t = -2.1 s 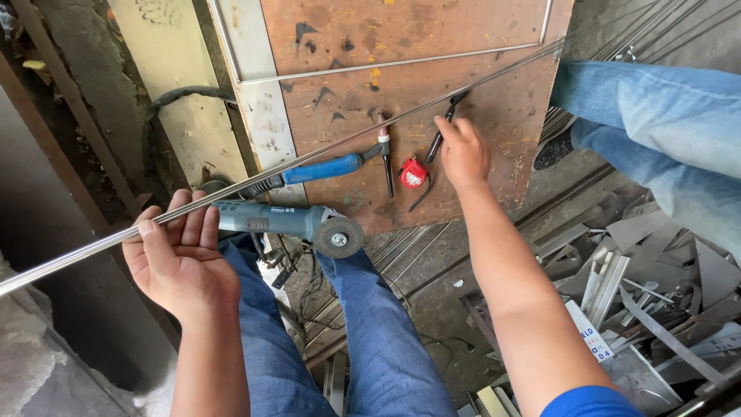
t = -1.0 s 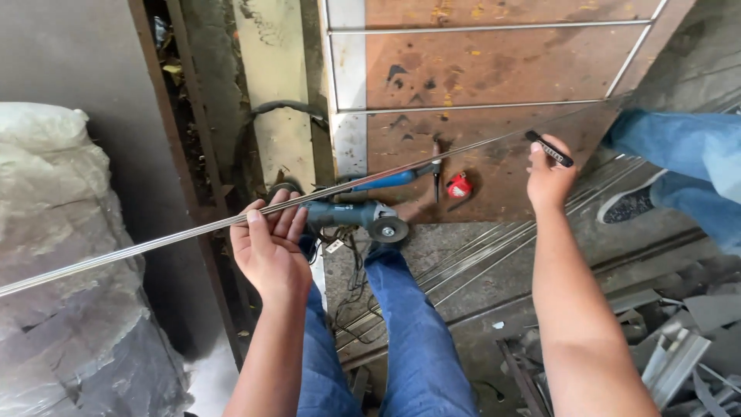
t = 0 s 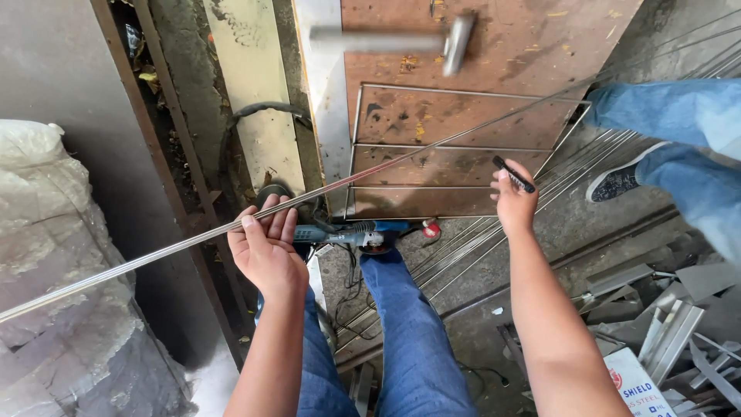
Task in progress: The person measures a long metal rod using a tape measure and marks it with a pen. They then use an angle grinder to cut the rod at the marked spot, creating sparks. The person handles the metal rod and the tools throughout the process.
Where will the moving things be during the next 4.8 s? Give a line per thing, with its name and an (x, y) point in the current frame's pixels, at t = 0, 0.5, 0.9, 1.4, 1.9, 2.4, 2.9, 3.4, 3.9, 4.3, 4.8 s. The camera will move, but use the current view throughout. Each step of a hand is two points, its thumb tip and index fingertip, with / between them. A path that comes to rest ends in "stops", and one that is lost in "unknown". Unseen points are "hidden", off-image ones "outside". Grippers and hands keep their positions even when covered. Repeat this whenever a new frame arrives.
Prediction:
bundle of long steel rods: (318, 192) (324, 196) (315, 198) (292, 209) (270, 214) (252, 244) (242, 259) (240, 240) (206, 230) (192, 231) (217, 215)
black marker pen: (514, 175) (501, 206) (450, 231) (373, 196) (379, 186) (384, 205) (388, 217) (379, 201) (360, 235) (344, 201) (331, 209)
blue angle grinder: (342, 236) (342, 236) (342, 236) (342, 236) (342, 236) (342, 236) (342, 236) (342, 236) (342, 236) (301, 216) (288, 207)
left hand: (247, 219)/(251, 210) (250, 223)/(256, 214) (249, 223)/(254, 214) (247, 227)/(254, 216) (254, 280)/(259, 258) (160, 280)/(155, 293) (135, 307)/(126, 320) (149, 279)/(143, 290) (140, 262)/(135, 276) (133, 269)/(117, 282) (133, 257)/(112, 278)
right hand: (503, 172)/(506, 162) (495, 198)/(494, 192) (439, 219)/(433, 217) (352, 171)/(339, 169) (355, 162)/(345, 163) (367, 182)/(360, 183) (368, 193)/(361, 195) (356, 174)/(349, 179) (315, 227)/(349, 236) (317, 251)/(330, 216) (320, 244)/(323, 233)

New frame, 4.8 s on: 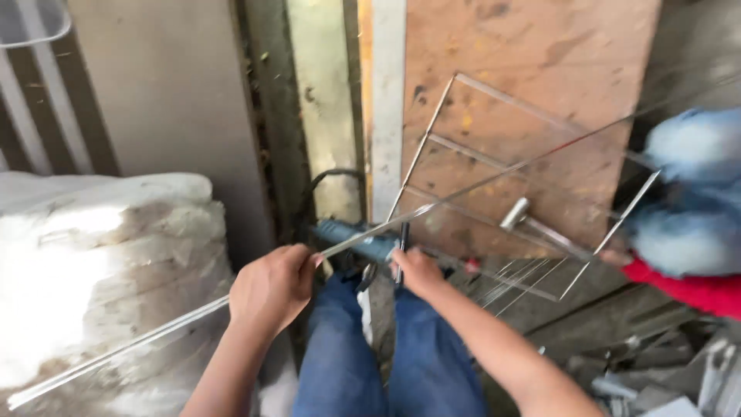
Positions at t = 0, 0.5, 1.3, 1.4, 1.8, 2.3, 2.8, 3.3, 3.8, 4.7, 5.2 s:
bundle of long steel rods: (365, 236) (376, 220) (359, 205) (357, 199) (344, 186) (319, 191) (345, 173) (338, 176) stops
black marker pen: (403, 243) (444, 235) (520, 225) (515, 231) (447, 279) (418, 276) (442, 323) (410, 277) (423, 284) (485, 202) (457, 169)
blue angle grinder: (365, 242) (386, 244) (454, 203) (452, 206) (453, 206) (453, 206) (453, 206) (453, 206) (453, 206) (453, 206) (433, 143)
blue-handled welding torch: hidden hidden hidden hidden hidden (405, 272) (494, 333) (463, 278) (463, 265) (474, 157) (474, 157)
left hand: (317, 261)/(301, 275) (312, 247)/(302, 259) (300, 230)/(289, 239) (295, 225)/(286, 234) (292, 204)/(281, 214) (291, 201)/(282, 213) (281, 192)/(271, 210) (275, 197)/(266, 212) (273, 196)/(263, 213) (273, 198)/(265, 211) (279, 198)/(269, 211)
right hand: (394, 271)/(396, 263) (428, 236)/(433, 237) (516, 213)/(520, 214) (510, 218)/(518, 222) (443, 263)/(444, 271) (426, 263)/(425, 267) (452, 323)/(468, 337) (422, 279)/(442, 290) (422, 276)/(440, 287) (461, 214)/(484, 190) (424, 128)/(435, 149)

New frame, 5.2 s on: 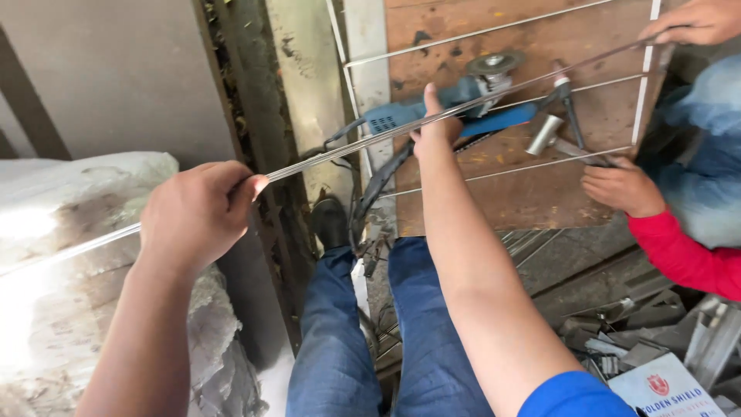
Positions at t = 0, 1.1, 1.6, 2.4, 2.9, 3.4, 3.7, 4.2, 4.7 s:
bundle of long steel rods: (330, 155) (321, 186) (326, 187) (317, 175) (338, 166) (338, 143) (332, 147) (287, 179) (285, 188)
blue angle grinder: (440, 104) hidden (495, 311) (453, 237) (466, 210) (460, 192) stops
left hand: (256, 182)/(244, 199) (258, 214)/(265, 210) (274, 192)/(273, 198) (270, 196)/(252, 214) (266, 199)/(258, 208) (253, 188)/(247, 196) (255, 186)/(245, 196) (257, 195)/(244, 215) (193, 233)/(183, 247)

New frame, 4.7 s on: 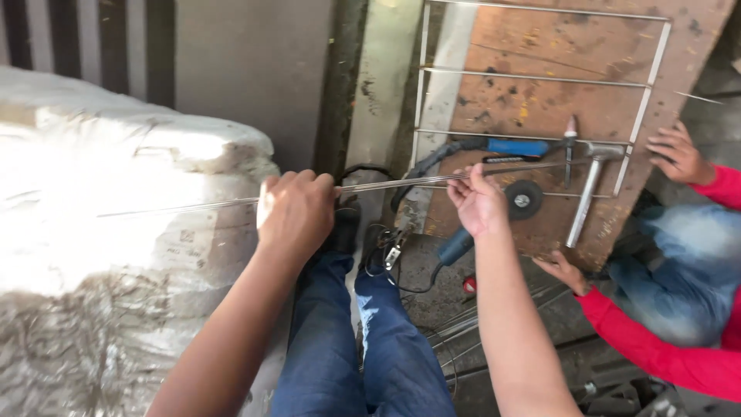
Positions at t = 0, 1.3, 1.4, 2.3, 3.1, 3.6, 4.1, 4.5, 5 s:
bundle of long steel rods: (388, 184) (362, 184) (365, 187) (394, 184) (393, 184) (395, 184) (383, 183) (404, 184) (435, 191)
blue angle grinder: (492, 220) (492, 220) (492, 220) (492, 220) (492, 220) (492, 220) (492, 239) (491, 245) (538, 317)
left hand: (329, 194)/(318, 202) (120, 206)/(68, 202) (118, 202)/(67, 198) (182, 176)/(144, 159) (379, 183)/(361, 195) (381, 182)/(364, 194) (373, 191)/(362, 197) (386, 182)/(354, 197) (388, 190)/(355, 200)
right hand: (478, 164)/(466, 167) (487, 165)/(482, 169) (489, 168)/(483, 172) (465, 170)/(453, 175) (457, 177)/(460, 181) (466, 173)/(457, 180) (474, 239)/(480, 246) (471, 246)/(487, 251) (529, 312)/(525, 290)

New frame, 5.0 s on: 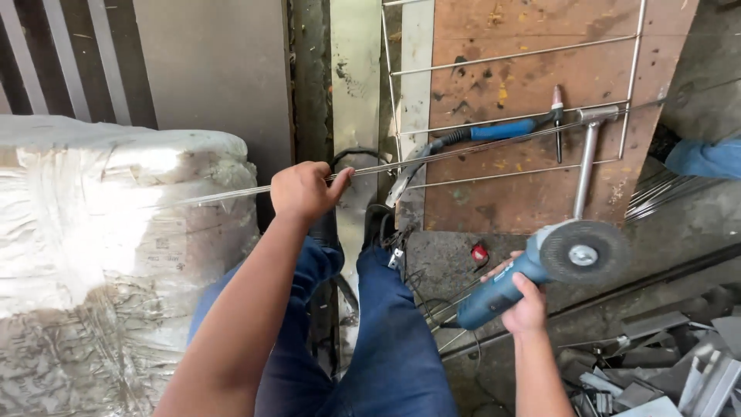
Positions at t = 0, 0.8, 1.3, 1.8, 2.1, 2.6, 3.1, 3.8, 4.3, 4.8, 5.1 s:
bundle of long steel rods: (399, 163) (382, 159) (381, 157) (374, 158) (379, 159) (384, 158) (388, 162) (394, 164) (388, 164) (398, 161) (393, 159)
blue angle grinder: (527, 275) (486, 259) (480, 237) (532, 324) (663, 412) (603, 366) (590, 359) (575, 333) (531, 358) (511, 362) (516, 348)
left hand: (352, 170)/(322, 185) (361, 165)/(331, 184) (363, 162)/(335, 180) (362, 164)/(333, 179) (354, 158)/(321, 179) (357, 161)/(324, 182) (367, 166)/(339, 180) (366, 162)/(333, 187) (370, 162)/(335, 187) stops
right hand: (516, 271)/(514, 250) (519, 241)/(460, 255) (501, 226)/(456, 218) (525, 308)/(520, 307) outside (584, 353)/(587, 358) (660, 369)/(579, 331) (571, 357)/(592, 342) (521, 351)/(522, 347) (515, 343)/(500, 344) (541, 335)/(502, 333)

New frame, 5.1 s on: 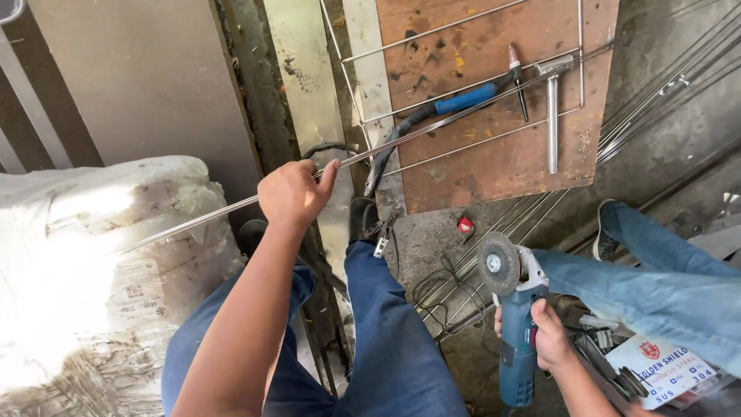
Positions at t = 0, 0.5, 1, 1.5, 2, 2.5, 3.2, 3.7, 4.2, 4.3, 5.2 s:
bundle of long steel rods: (359, 156) (355, 155) (351, 159) (347, 161) (337, 163) (337, 164) (349, 156) (347, 154) stops
blue angle grinder: (516, 315) (519, 305) (525, 269) (531, 265) (526, 299) (519, 297) (519, 287) (517, 284) (518, 282) (518, 280) (519, 275)
left hand: (336, 162)/(306, 191) (334, 163)/(311, 191) (342, 157)/(324, 182) (339, 156)/(321, 183) (338, 160)/(321, 180) (336, 162)/(316, 181) (334, 162)/(310, 183) stops
right hand: (539, 300)/(502, 305) (549, 287)/(504, 302) (569, 278)/(507, 281) (569, 276)/(512, 275) (569, 279)/(509, 293) (564, 276)/(506, 278) (557, 273)/(500, 274) (559, 267)/(499, 270) (564, 265)/(500, 263) stops

